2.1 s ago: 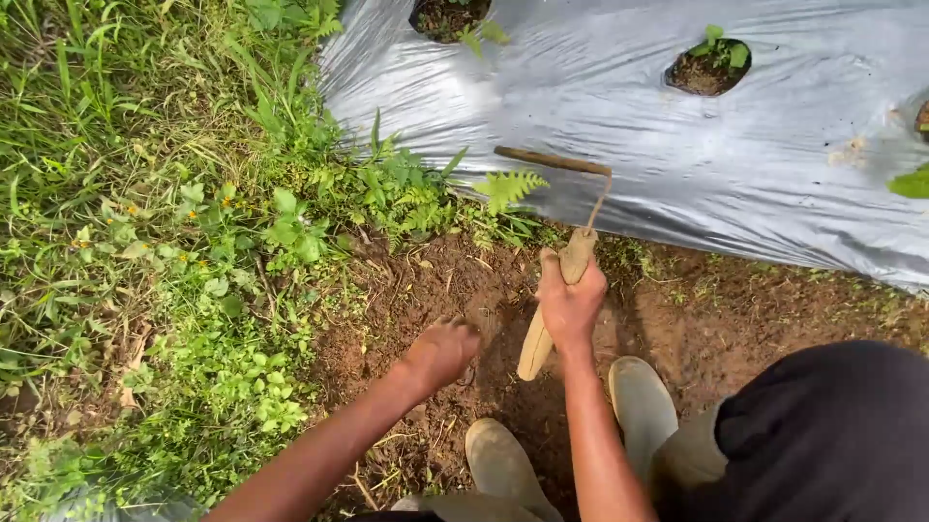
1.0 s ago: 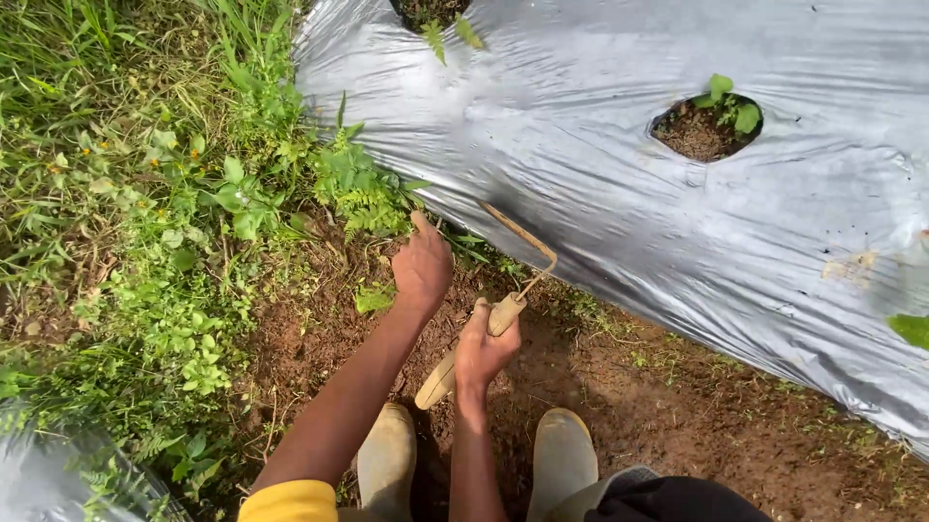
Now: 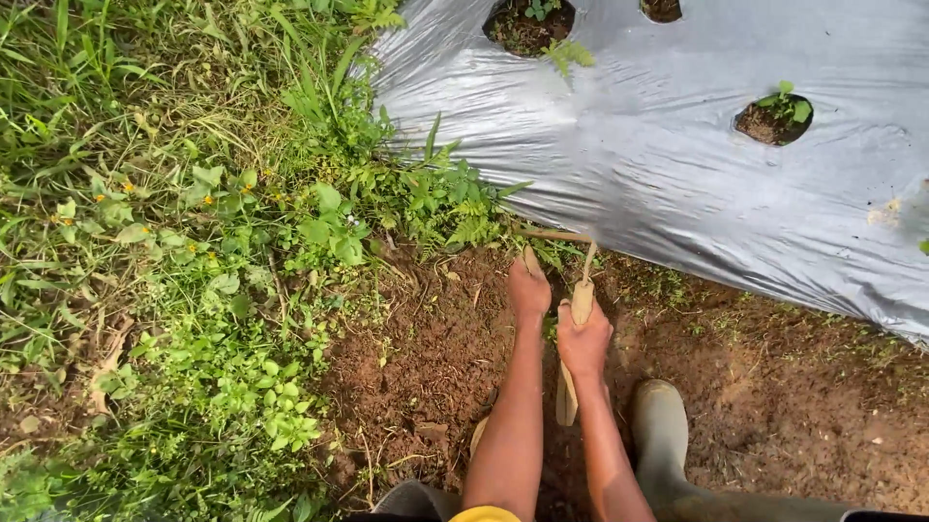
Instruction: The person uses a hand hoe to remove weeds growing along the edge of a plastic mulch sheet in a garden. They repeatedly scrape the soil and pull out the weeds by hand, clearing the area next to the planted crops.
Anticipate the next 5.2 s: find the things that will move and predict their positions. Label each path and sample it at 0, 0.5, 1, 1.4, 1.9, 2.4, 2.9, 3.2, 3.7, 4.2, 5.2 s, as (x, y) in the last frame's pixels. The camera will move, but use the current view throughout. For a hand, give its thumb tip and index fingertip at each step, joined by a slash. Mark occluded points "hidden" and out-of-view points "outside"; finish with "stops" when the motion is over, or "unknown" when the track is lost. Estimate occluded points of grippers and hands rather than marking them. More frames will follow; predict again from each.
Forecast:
hand hoe with wooden handle: (582, 302) (581, 285) (614, 292) (626, 302) (599, 304) (583, 300) (572, 310) (558, 314) (602, 289) (580, 296) (559, 297)
small light green fern frond: (552, 331) (543, 332) (554, 333) (579, 310) (571, 307) (557, 315) (543, 322) (544, 325) (544, 330) (543, 329) hidden
left hand: (527, 255)/(542, 263) (524, 258)/(541, 273) (521, 255)/(544, 278) (563, 245)/(532, 266) (553, 259)/(561, 269) (530, 254)/(516, 260) (524, 254)/(510, 261) (524, 248)/(514, 258) (521, 258)/(516, 261) (512, 258)/(516, 257) (515, 262)/(532, 285)
right hand: (568, 306)/(568, 313) (566, 283)/(566, 295) (591, 287)/(589, 298) (604, 301)/(602, 310) (579, 304)/(577, 315) (566, 301)/(567, 315) (555, 311)/(557, 320) (536, 324)/(552, 313) (586, 283)/(589, 281) (566, 298)/(572, 309) (546, 302)/(552, 313)

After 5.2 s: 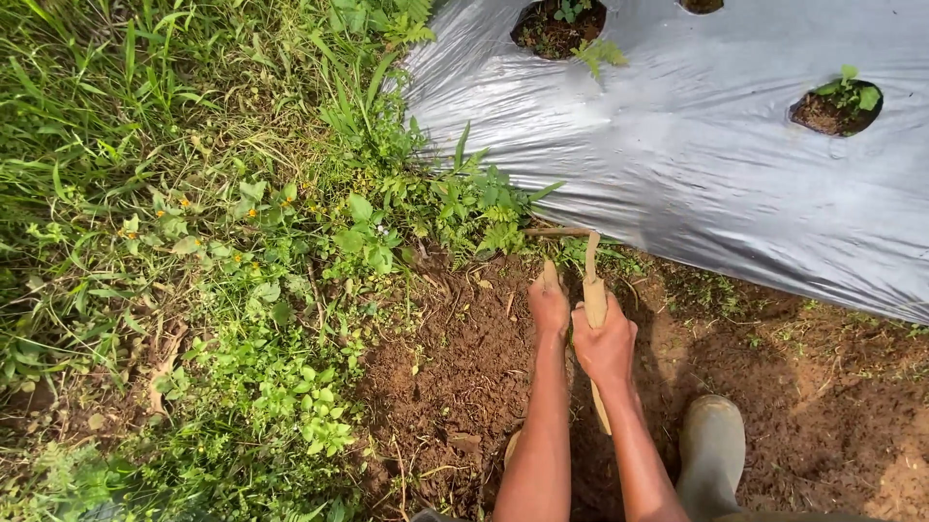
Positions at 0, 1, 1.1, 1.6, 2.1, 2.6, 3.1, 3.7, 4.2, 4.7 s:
hand hoe with wooden handle: (594, 302) (596, 304) (613, 295) (638, 302) (621, 300) (604, 298) (610, 311) (649, 309) (637, 305) (627, 304)
small light green fern frond: hidden hidden (583, 336) (587, 315) (574, 326) hidden hidden (610, 320) (591, 323) (583, 330)
left hand: (547, 266)/(566, 290) (551, 271)/(569, 279) (545, 271)/(569, 292) (561, 233)/(546, 257) (554, 246)/(565, 263) (545, 254)/(561, 276) (543, 294)/(562, 307) (562, 242)/(571, 264) (565, 258)/(570, 261) (547, 275)/(555, 280)
right hand: (580, 307)/(587, 318) (579, 316)/(603, 301) (600, 303)/(607, 300) (618, 303)/(625, 318) (606, 302)/(609, 316) (589, 297)/(591, 313) (595, 312)/(597, 317) (628, 311)/(630, 321) (618, 304)/(620, 314) (610, 304)/(609, 312)

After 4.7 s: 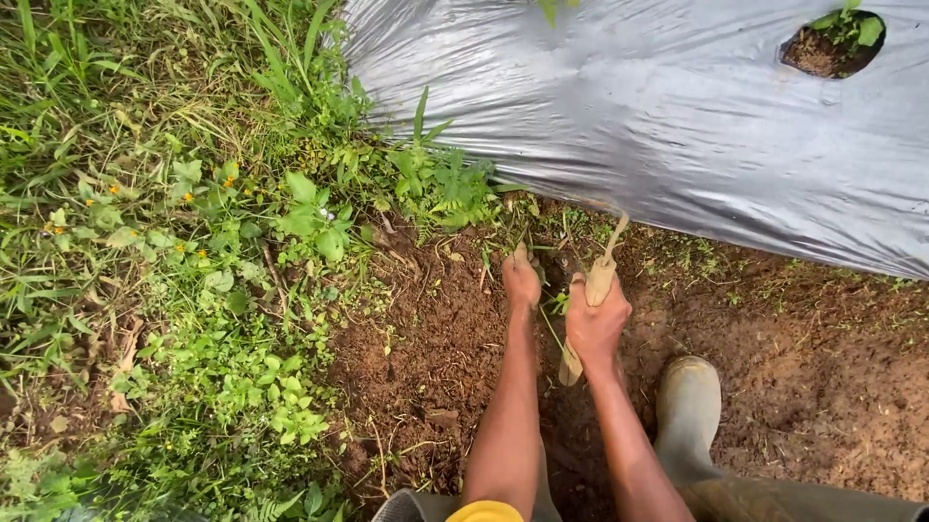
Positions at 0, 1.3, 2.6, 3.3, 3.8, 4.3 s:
hand hoe with wooden handle: (599, 280) (584, 285) (566, 276) (513, 265) (512, 272) (516, 272)
small light green fern frond: (557, 303) (487, 314) hidden hidden hidden hidden
bunch of leafy weeds and fern: hidden hidden hidden (453, 300) (454, 305) (482, 246)
left hand: (518, 247)/(528, 251) (516, 240)/(518, 256) (459, 206)/(478, 174) (469, 229)/(459, 236) (474, 238)/(470, 246) (472, 251)/(465, 247)
right hand: (581, 280)/(580, 289) (574, 294)/(578, 297) (543, 285)/(541, 288) (499, 272)/(507, 279) (496, 280)/(502, 283) (502, 273)/(500, 277)

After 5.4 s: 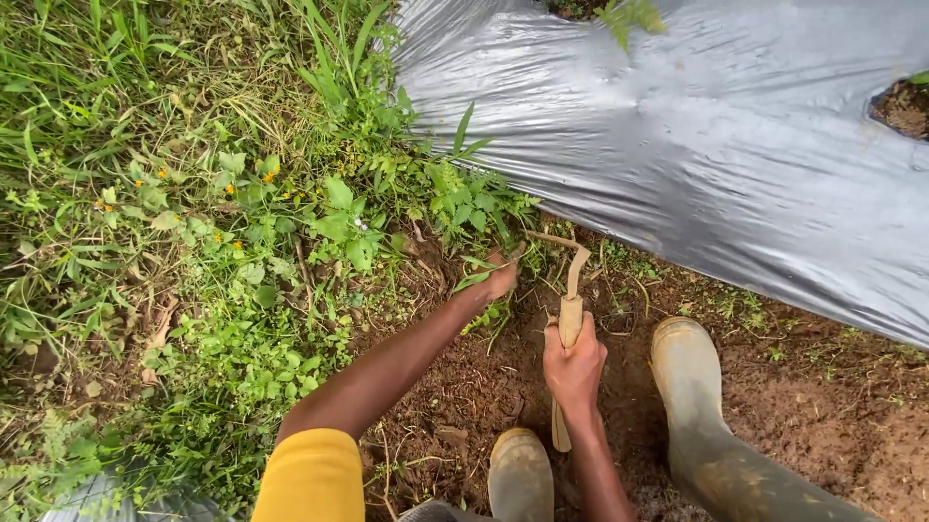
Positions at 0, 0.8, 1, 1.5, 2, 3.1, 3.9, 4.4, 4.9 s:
hand hoe with wooden handle: (570, 319) (575, 320) (581, 321) (590, 321) (606, 320) (608, 328) (597, 312) (570, 325) (589, 316)
bunch of leafy weeds and fern: (489, 310) (501, 312) (523, 311) (527, 305) (532, 320) (535, 326) (532, 326) (523, 331) (509, 323)
left hand: (522, 252)/(516, 262) (517, 252)/(504, 263) (537, 220)/(531, 237) (530, 240)/(526, 241) (568, 260)/(531, 254) (548, 245)/(536, 253) (538, 247)/(528, 257) (514, 273)/(506, 289) (494, 324)/(485, 328)
right hand: (556, 328)/(562, 332) (560, 326)/(566, 334) (561, 320)/(567, 331) (572, 320)/(576, 332) (587, 322)/(590, 324) (586, 324)/(584, 332) (580, 319)/(577, 325) (560, 337)/(563, 343) (565, 321)/(565, 332)

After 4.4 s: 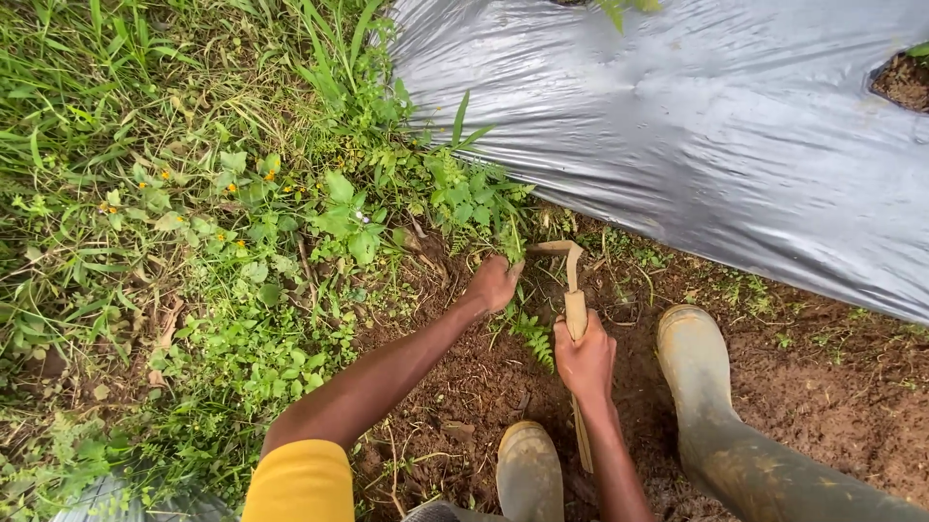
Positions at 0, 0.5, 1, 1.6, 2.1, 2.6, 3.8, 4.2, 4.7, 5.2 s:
hand hoe with wooden handle: (575, 313) (594, 302) (564, 281) (523, 260) (512, 285) (497, 285) (572, 262) (593, 244) (567, 272) (565, 271)
bunch of leafy weeds and fern: (528, 322) (520, 313) (487, 330) (489, 328) (462, 370) (462, 390) (428, 464) stops
left hand: (518, 264)/(510, 282) (499, 316)/(490, 320) (455, 334)/(463, 346) (452, 333)/(458, 352) (434, 385)/(436, 397) (419, 435)/(416, 418) (451, 299)/(455, 299) (543, 223)/(550, 192) (514, 229)/(497, 219) (520, 225)/(509, 236)
right hand: (565, 326)/(569, 332) (570, 308)/(571, 320) (541, 294)/(538, 295) (494, 275)/(496, 285) (492, 298)/(496, 321) (481, 307)/(474, 312) (548, 276)/(544, 277) (564, 252)/(565, 250) (549, 273)/(549, 282) (549, 274)/(550, 281)

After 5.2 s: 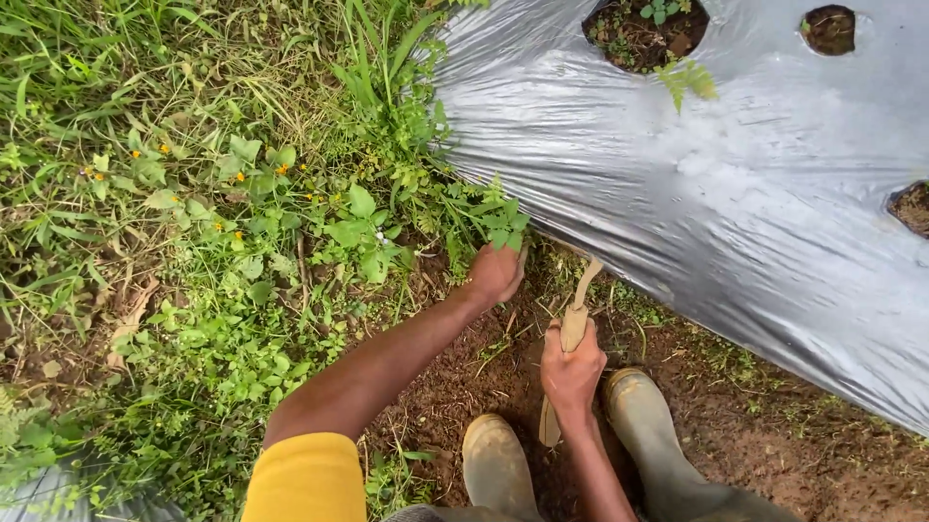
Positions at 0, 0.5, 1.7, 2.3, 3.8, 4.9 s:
hand hoe with wooden handle: (573, 326) (570, 329) (552, 321) (558, 318) (549, 324) (543, 319)
left hand: (524, 262)/(510, 270) (515, 268)/(506, 265) (518, 276)/(505, 267) (513, 282)/(499, 271) (489, 289)/(480, 276) (482, 236)/(475, 230)
right hand: (557, 326)/(557, 333) (551, 328)/(553, 336) (542, 327)/(551, 325) (545, 330)/(555, 328) (537, 333)/(550, 322) (530, 326)/(535, 334)

